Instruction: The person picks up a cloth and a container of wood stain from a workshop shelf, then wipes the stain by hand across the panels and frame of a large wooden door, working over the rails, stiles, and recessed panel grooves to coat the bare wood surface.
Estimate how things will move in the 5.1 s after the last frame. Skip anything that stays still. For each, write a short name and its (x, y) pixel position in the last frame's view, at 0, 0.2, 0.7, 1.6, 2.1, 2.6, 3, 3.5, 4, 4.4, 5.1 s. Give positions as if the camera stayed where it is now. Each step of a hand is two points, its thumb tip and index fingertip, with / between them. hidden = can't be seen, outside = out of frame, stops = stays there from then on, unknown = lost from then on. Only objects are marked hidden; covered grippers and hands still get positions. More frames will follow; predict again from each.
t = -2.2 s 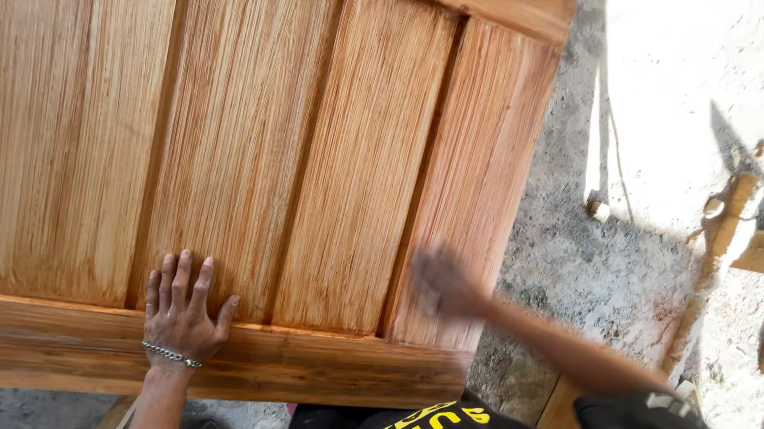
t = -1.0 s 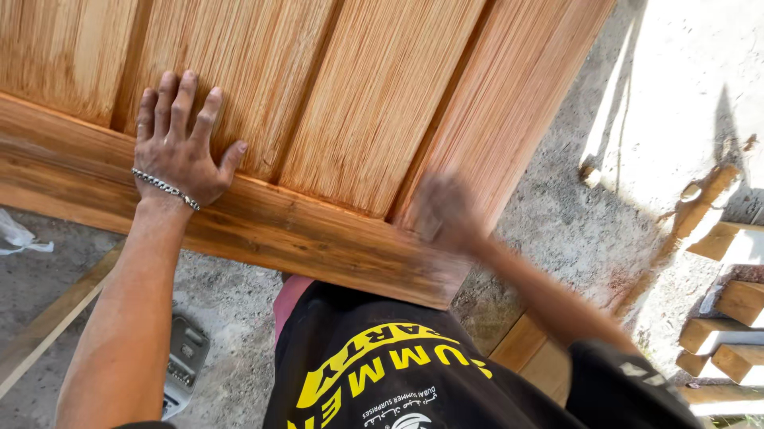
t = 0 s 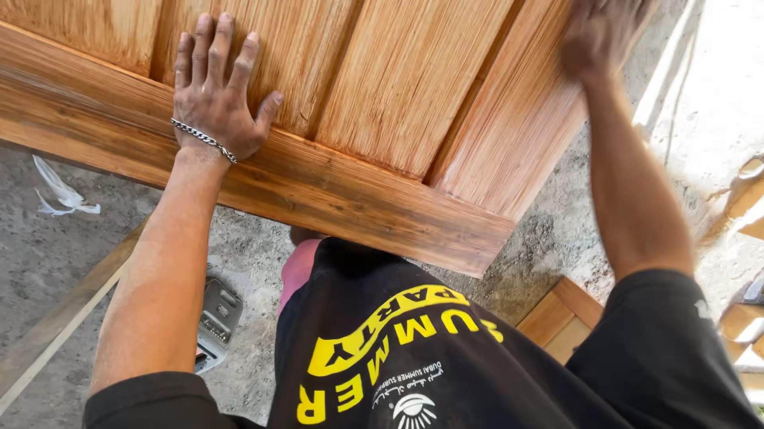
folded piece of sandpaper, reddish-brown with a pale back: (402, 238) (388, 238) (348, 237) (500, 168) (543, 158) (525, 250) (543, 204) (542, 129) (405, 136) (416, 140) (400, 162)
left hand: (275, 95)/(248, 37) (279, 92)/(251, 32) (317, 124)/(305, 91) (492, 175)/(489, 169) (473, 181)/(444, 165) (502, 231)/(486, 209) (462, 197)/(443, 185) (384, 151)/(373, 142) (317, 142)/(295, 109) (322, 156)/(290, 120) (293, 149)/(245, 95)
right hand: (573, 11)/outside (485, 140)/(520, 107) (369, 243)/(364, 232) (494, 189)/(486, 164) (552, 169)/(548, 151) (576, 283)/(511, 249) (555, 207)/(532, 186) (550, 120)/(537, 115) (412, 157)/(398, 147) (414, 164)/(407, 154) (390, 184)/(383, 171)

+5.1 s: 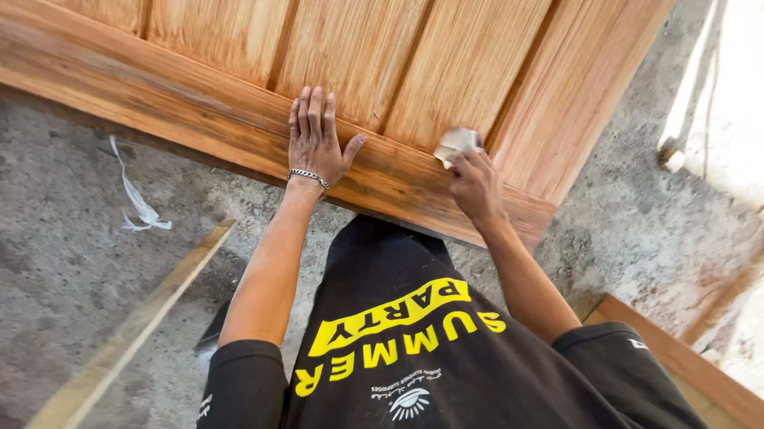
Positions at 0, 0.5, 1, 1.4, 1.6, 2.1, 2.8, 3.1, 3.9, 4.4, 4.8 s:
folded piece of sandpaper, reddish-brown with a pale back: (457, 148) (390, 122) (361, 110) (366, 116) (283, 80) (253, 52) outside (138, 4) (208, 45) outside outside
left hand: (367, 141)/(335, 96) (242, 102)/(200, 75) (146, 41)/(94, 23) (155, 40)/(102, 24) (151, 37)/(103, 21) (127, 36)/(106, 19) outside outside outside outside outside
right hand: (448, 168)/(442, 157) (382, 148)/(372, 133) (347, 136)/(334, 120) (357, 148)/(339, 125) (286, 120)/(266, 94) (252, 77)/(242, 66) (161, 41)/(134, 19) (156, 40)/(128, 20) (206, 86)/(184, 59) outside outside

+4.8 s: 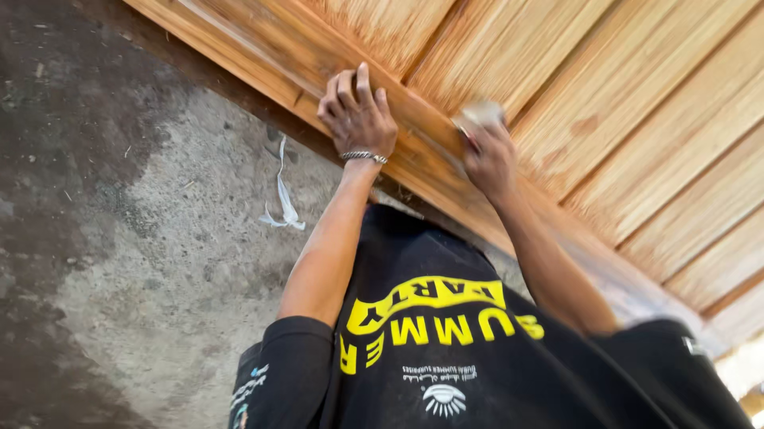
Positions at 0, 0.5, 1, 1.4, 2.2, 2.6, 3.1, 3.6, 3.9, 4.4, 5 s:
folded piece of sandpaper, reddish-brown with a pale back: (479, 119) (381, 24) (353, 13) (410, 77) outside outside outside outside outside outside outside
left hand: (383, 90)/(362, 64) outside outside outside outside outside outside outside outside outside outside
right hand: (459, 128)/(454, 119) (374, 57)/(364, 43) (351, 53)/(337, 27) (395, 109)/(390, 87) (295, 4)/outside outside outside outside outside outside outside

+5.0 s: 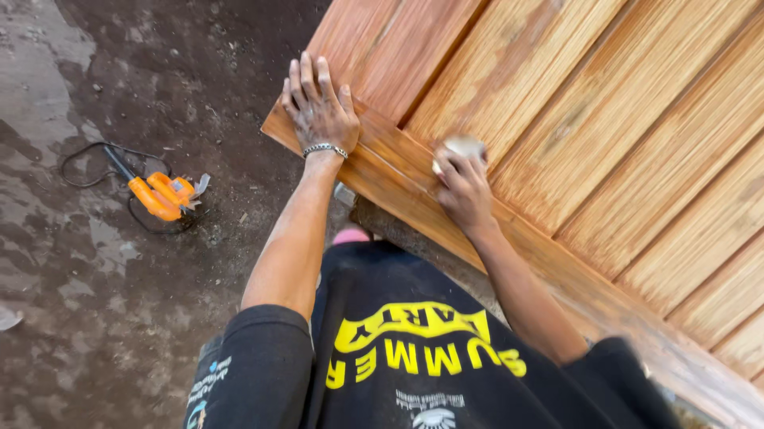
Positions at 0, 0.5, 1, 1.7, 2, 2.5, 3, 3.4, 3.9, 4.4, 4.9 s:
folded piece of sandpaper, reddish-brown with a pale back: (460, 155) (428, 136) (388, 170) (431, 7) (349, 125) (418, 13) outside outside outside outside outside
left hand: (344, 89)/(319, 58) (359, 107)/(333, 73) (376, 138)/(405, 108) outside outside outside outside outside outside outside outside
right hand: (431, 169)/(424, 147) (420, 166)/(416, 149) (357, 165)/(401, 155) outside (330, 88)/(367, 119) outside/(438, 1) outside outside outside outside outside

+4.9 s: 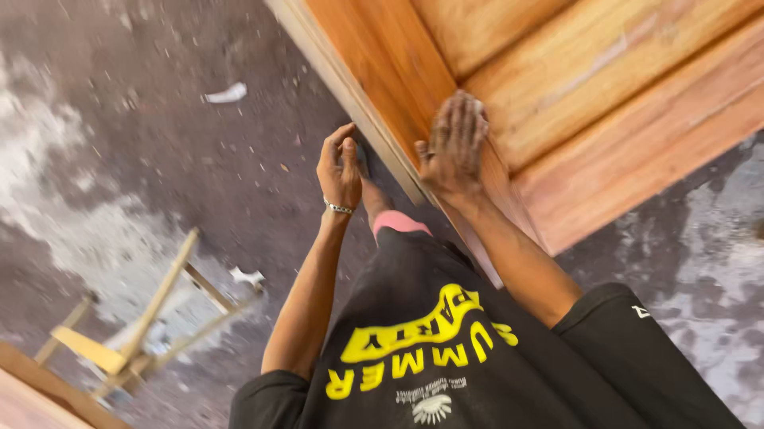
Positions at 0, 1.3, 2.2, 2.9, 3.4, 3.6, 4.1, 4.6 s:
folded piece of sandpaper, reddish-brown with a pale back: (466, 117) (390, 136) (466, 246) outside outside (340, 37) (425, 138) outside
left hand: (349, 141)/(351, 129) outside outside outside outside outside outside outside
right hand: (422, 139)/(453, 101) (361, 127)/(405, 136) (439, 196)/(472, 223) outside outside (298, 21)/(343, 17) (404, 113)/(441, 132) outside

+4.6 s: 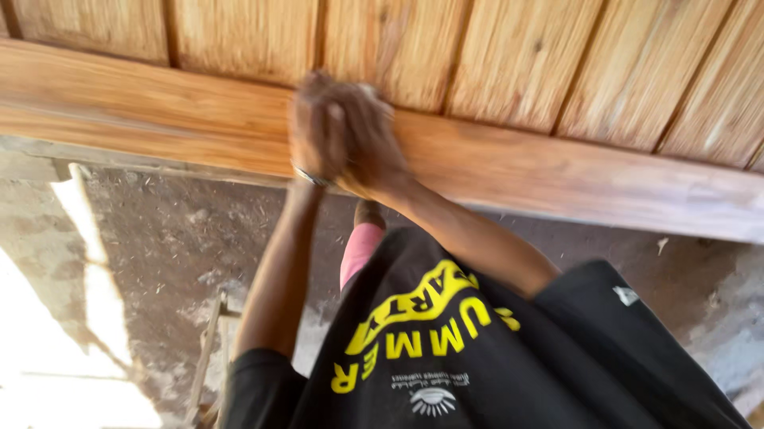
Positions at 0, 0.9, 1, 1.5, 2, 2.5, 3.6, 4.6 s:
folded piece of sandpaper, reddish-brown with a pale back: (604, 176) (307, 137) (464, 154) (319, 103) (266, 97) (215, 91) outside (216, 104)
left hand: (333, 106)/(332, 86) (137, 86)/(63, 44) (84, 75)/(4, 46) (96, 92)/(45, 64) outside outside outside outside
right hand: (336, 160)/(335, 107) (278, 181)/(279, 143) (430, 175)/(458, 146) (294, 137)/(312, 94) (167, 144)/(165, 99) (205, 121)/(214, 80) outside (194, 103)/(210, 66)

